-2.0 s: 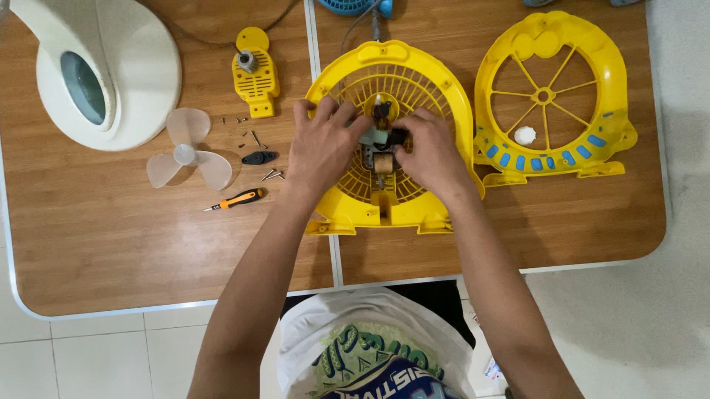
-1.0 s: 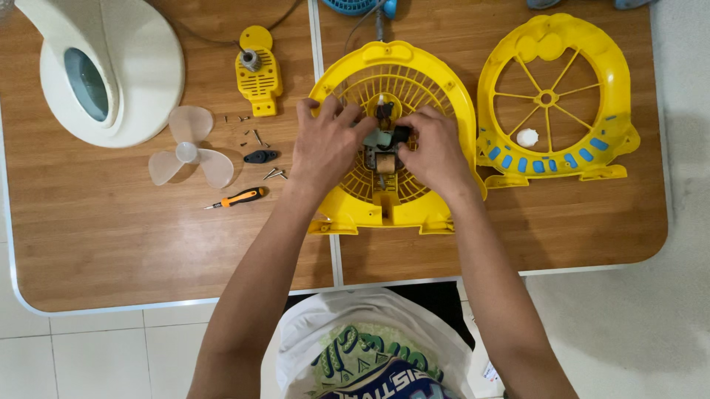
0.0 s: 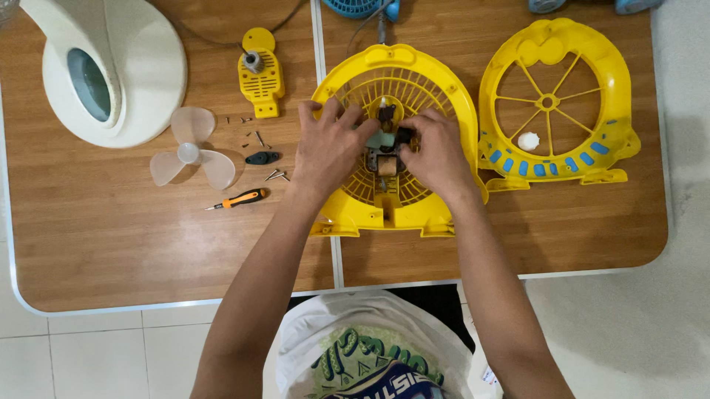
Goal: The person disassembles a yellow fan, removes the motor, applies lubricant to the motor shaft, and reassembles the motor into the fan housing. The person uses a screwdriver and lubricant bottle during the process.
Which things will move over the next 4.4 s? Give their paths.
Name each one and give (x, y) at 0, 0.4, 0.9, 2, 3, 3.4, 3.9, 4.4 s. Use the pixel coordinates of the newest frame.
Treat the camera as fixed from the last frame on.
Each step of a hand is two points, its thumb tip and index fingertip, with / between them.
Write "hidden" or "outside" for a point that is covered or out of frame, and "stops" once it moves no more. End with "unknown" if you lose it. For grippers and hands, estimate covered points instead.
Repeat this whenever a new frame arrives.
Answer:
small pale green lubricant bottle: (378, 140) (378, 141) (378, 138) (377, 141) (375, 139) (373, 137) (372, 130) (351, 146)
black bottle cap: (405, 135) (405, 136) (407, 131) (408, 135) (409, 133) (408, 133) (405, 131) (377, 138)
left hand: (354, 139)/(370, 126) (355, 139)/(372, 126) (359, 146)/(370, 125) (353, 142)/(372, 127) (350, 134)/(369, 122) (349, 136)/(367, 122) (370, 146)/(375, 115) (374, 160)/(362, 121)
right hand: (402, 150)/(404, 125) (402, 150)/(405, 127) (405, 143)/(405, 120) (404, 145)/(405, 122) (408, 146)/(408, 122) (406, 146)/(406, 121) (403, 142)/(408, 120) (398, 145)/(382, 120)

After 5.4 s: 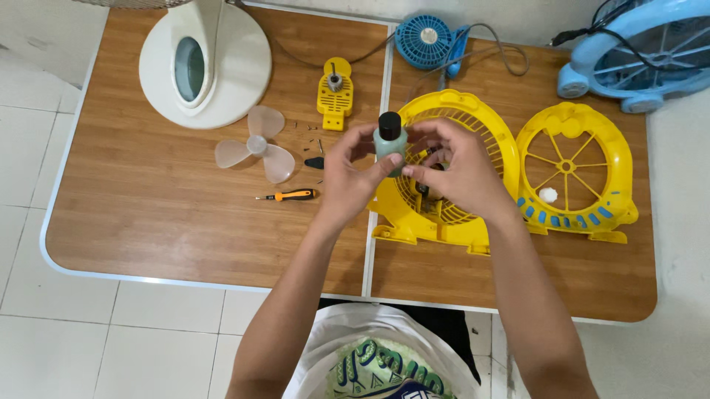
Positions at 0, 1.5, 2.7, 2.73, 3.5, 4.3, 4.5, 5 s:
small pale green lubricant bottle: (389, 146) (591, 236) (582, 243) stops
black bottle cap: (389, 123) (600, 235) (604, 242) stops
left hand: (401, 158)/(389, 130) (584, 243)/(602, 227) (516, 192)/(531, 170) (506, 189)/(520, 167) (345, 146)/(344, 121) (338, 99)/(326, 73) (336, 96)/(328, 76) (351, 89)/(341, 67)
right hand: (405, 171)/(408, 133) (577, 245)/(598, 232) (529, 186)/(551, 164) (519, 182)/(537, 160) (373, 144)/(372, 126) (351, 101)/(354, 77) (346, 95)/(348, 71) (354, 80)/(354, 53)

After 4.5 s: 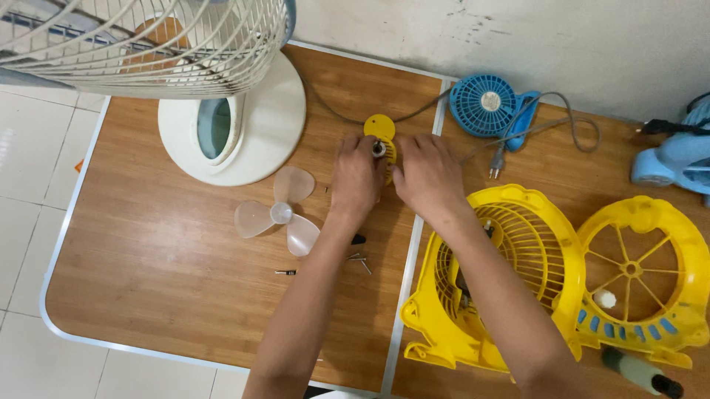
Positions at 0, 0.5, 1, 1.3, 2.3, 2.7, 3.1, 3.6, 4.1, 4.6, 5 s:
cylindrical metal motor rotor with shaft: (378, 149) (399, 162) (495, 231) (507, 258) (482, 262) (481, 259) (483, 261) (481, 256) stops
left hand: (381, 161)/(375, 140) (406, 173)/(399, 150) (499, 243)/(500, 219) (509, 273)/(513, 251) (472, 252)/(492, 237) (471, 254)/(491, 240) (472, 257)/(489, 240) (479, 269)/(486, 241) (481, 285)/(469, 249) stops
right hand: (395, 170)/(401, 143) (417, 179)/(423, 151) (509, 248)/(517, 236) (521, 268)/(527, 260) (495, 268)/(494, 261) (494, 268)/(492, 261) (496, 269)/(491, 258) (492, 264)/(491, 246) (486, 260)/(482, 239) (487, 258)/(471, 242) (480, 262)/(475, 240)

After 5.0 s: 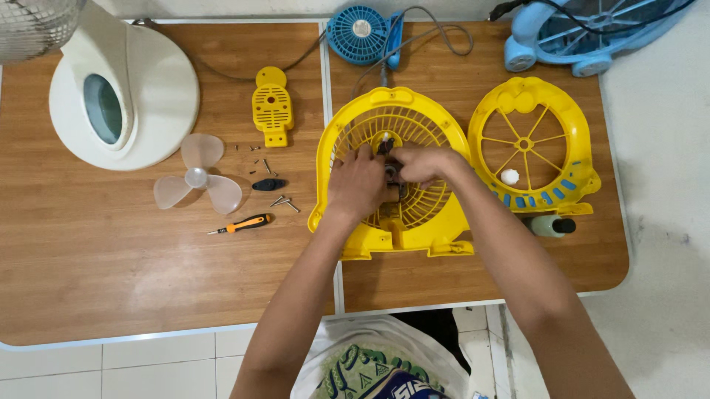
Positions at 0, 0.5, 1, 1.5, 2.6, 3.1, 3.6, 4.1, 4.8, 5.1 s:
left hand: (394, 196)/(380, 166) (395, 197)/(380, 166) (395, 200)/(381, 169) (396, 201)/(380, 167) (395, 202)/(384, 170) (391, 191)/(384, 172) (389, 190)/(378, 174) (386, 191)/(383, 170) (393, 207)/(394, 190) (383, 192)/(386, 170)
right hand: (395, 180)/(390, 164) (398, 180)/(391, 163) (397, 182)/(389, 159) (396, 188)/(389, 175) (397, 192)/(389, 166) (401, 190)/(394, 164) (399, 188)/(392, 167) (400, 188)/(389, 172) (403, 193)/(385, 176) (399, 193)/(390, 179)

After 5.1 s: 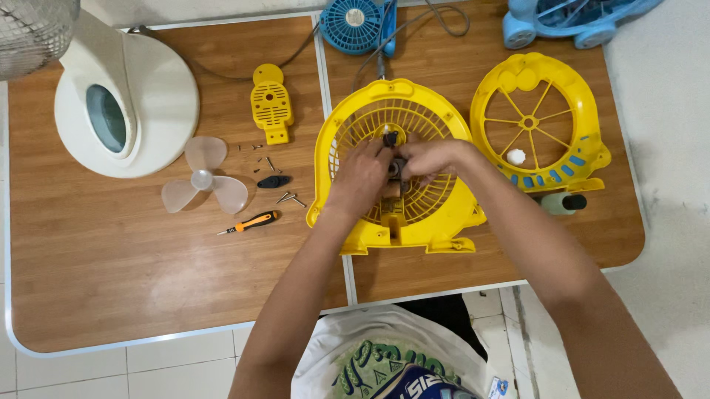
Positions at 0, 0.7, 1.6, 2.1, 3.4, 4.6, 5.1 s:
left hand: (385, 180)/(387, 157) (383, 179)/(385, 171) (392, 186)/(388, 173) (385, 177)/(387, 172) (389, 180)/(392, 166) stops
right hand: (402, 180)/(393, 167) (392, 171)/(389, 165) (392, 154)/(389, 170) stops

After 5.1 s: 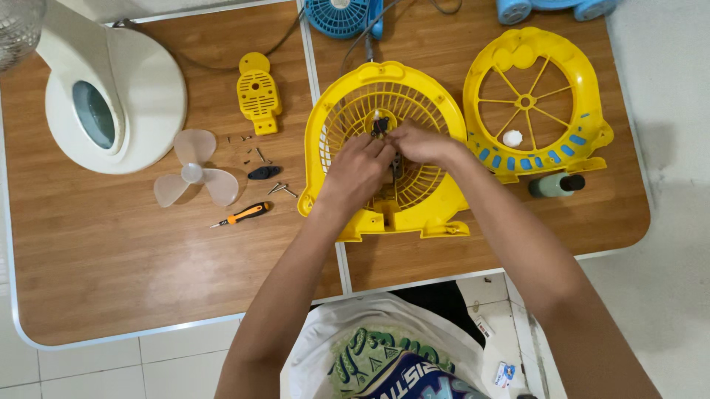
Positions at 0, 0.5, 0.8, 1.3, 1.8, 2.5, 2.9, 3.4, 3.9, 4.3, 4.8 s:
small pale green lubricant bottle: (552, 185) (552, 185) (552, 185) (552, 185) (552, 185) (552, 185) (566, 182) (536, 176) (415, 147) (376, 145) (408, 150)
black bottle cap: (572, 183) (572, 183) (572, 183) (572, 183) (572, 183) (580, 179) (584, 177) (572, 170) (450, 142) (405, 133) (457, 144)
cylindrical metal motor rotor with shaft: hidden (385, 138) (398, 137) (386, 152) (386, 154) (391, 150) (391, 150) (391, 150) (391, 150) (391, 150) hidden
left hand: (387, 168)/(386, 156) (361, 138)/(363, 135) (375, 135)/(374, 130) (359, 160)/(366, 154) (369, 160)/(377, 140) (497, 172)/(506, 152) (540, 191)/(552, 176) (534, 198)/(544, 163) (421, 169)/(420, 133) (380, 167)/(374, 133) (417, 168)/(407, 135)
right hand: (391, 142)/(383, 154) (389, 156)/(380, 127) (404, 150)/(402, 127) (392, 167)/(390, 145) (396, 164)/(395, 143) (558, 164)/(572, 142) (571, 187)/(582, 166) (554, 183)/(562, 157) (444, 156)/(440, 146) (405, 148)/(398, 132) (453, 158)/(454, 133)

